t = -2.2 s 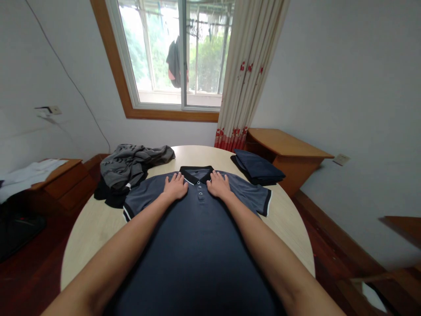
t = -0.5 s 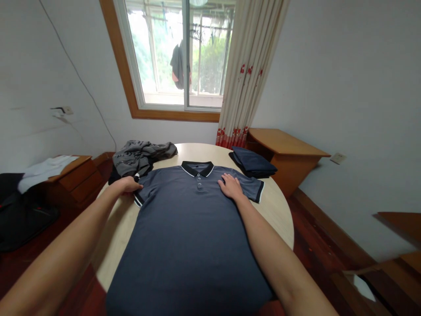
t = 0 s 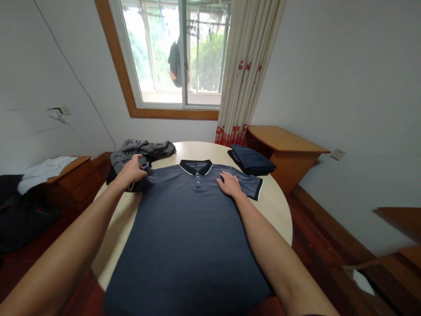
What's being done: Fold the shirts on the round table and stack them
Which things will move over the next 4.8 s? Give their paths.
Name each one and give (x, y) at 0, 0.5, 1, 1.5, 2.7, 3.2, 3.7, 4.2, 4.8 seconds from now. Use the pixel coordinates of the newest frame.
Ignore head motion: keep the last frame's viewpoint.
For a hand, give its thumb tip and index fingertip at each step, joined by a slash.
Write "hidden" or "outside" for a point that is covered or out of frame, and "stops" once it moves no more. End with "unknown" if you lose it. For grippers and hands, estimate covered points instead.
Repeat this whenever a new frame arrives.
left hand: (148, 174)/(144, 158) (167, 179)/(164, 174) (173, 179)/(172, 173) (160, 173)/(162, 170) (170, 181)/(166, 173) (170, 178)/(168, 171) (172, 178)/(167, 171) (178, 182)/(175, 175) unknown
right hand: (217, 179)/(219, 174) (217, 180)/(219, 175) (186, 184)/(183, 178) (174, 181)/(174, 180) (172, 185)/(172, 178) (174, 185)/(172, 179) (222, 169)/(222, 171) unknown

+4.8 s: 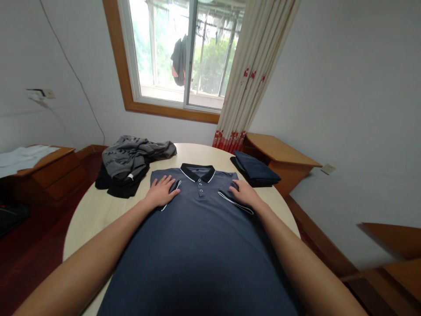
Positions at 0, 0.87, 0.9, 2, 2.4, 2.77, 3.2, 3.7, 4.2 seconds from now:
blue-gray polo shirt with black collar: (195, 232) (196, 225) (196, 225) (197, 222) (194, 224) stops
right hand: (230, 186)/(232, 181) (221, 176)/(227, 171) (221, 177)/(226, 172) (215, 196)/(216, 188) (214, 206)/(216, 196) (215, 206)/(216, 197) unknown

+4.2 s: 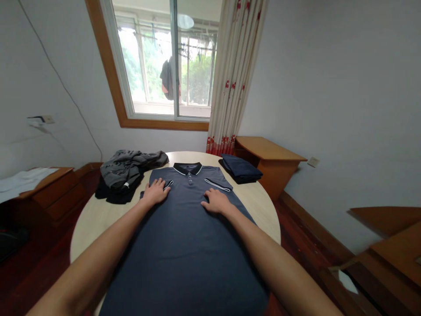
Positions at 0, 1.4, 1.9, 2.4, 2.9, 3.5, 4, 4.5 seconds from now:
left hand: (169, 187)/(165, 181) (161, 186)/(161, 187) (164, 191)/(163, 185) (143, 197)/(149, 191) (143, 192)/(146, 189) (148, 188)/(152, 188) (162, 191)/(163, 181) (165, 192)/(163, 187)
right hand: (202, 201)/(204, 195) (211, 187)/(212, 179) (217, 185)/(220, 181) (230, 189)/(229, 182) (229, 187)/(227, 182) (224, 189)/(222, 186) (223, 179)/(221, 178) (216, 188)/(215, 186)

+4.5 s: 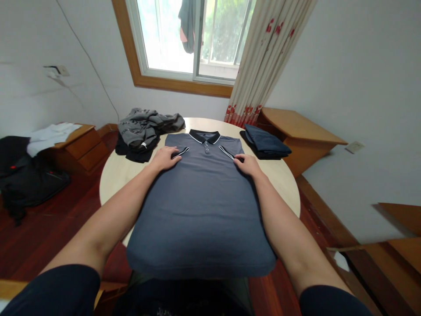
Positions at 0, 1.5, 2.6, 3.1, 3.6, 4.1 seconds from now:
blue-gray polo shirt with black collar: (203, 190) (201, 191) (202, 194) (202, 193) (205, 185) (205, 174)
left hand: (180, 156)/(179, 152) (174, 150)/(170, 148) (192, 135)/(190, 134) (194, 136)/(192, 136) (200, 138)/(195, 131) (194, 128)/(192, 128)
right hand: (234, 160)/(233, 158) (232, 162)/(232, 156) (215, 168)/(212, 163) (215, 168)/(212, 163) (215, 161)/(212, 153) (214, 153)/(214, 147)

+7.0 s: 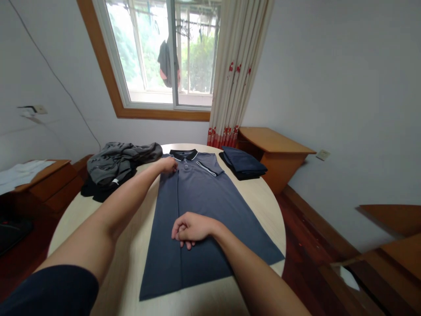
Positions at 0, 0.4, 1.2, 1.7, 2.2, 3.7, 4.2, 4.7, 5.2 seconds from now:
blue-gray polo shirt with black collar: (197, 205) (196, 204) (196, 202) (195, 202) (197, 205) (187, 207) (184, 202) (178, 200) (189, 207)
left hand: (176, 172)/(176, 171) (176, 172)/(174, 167) (174, 156)/(170, 153) (170, 164)/(170, 162) (175, 197)/(174, 184) (216, 278)/(213, 269) (214, 266)/(209, 258) (199, 262)/(199, 256) (197, 262)/(207, 228)
right hand: (179, 239)/(174, 240) (175, 225)/(172, 224) (154, 251)/(153, 221) (155, 259)/(153, 226) (243, 210)/(249, 204) (213, 164)/(213, 165) (205, 157)/(205, 158) unknown

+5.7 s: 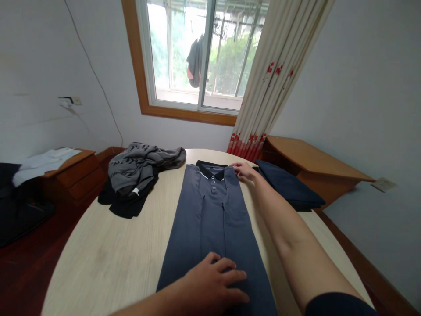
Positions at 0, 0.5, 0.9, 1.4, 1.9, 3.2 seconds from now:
blue-gray polo shirt with black collar: (213, 226) (214, 227) (214, 227) (213, 218) (216, 223) (216, 236)
left hand: outside/(248, 302) outside/(250, 302) outside/(253, 296) (238, 293)/(245, 259) (219, 248)/(222, 235) (175, 256)/(188, 262)
right hand: (232, 170)/(229, 167) (232, 171)/(231, 168) (219, 182)/(224, 174) (224, 164)/(227, 160) (230, 239)/(223, 215) (261, 296)/(251, 290)

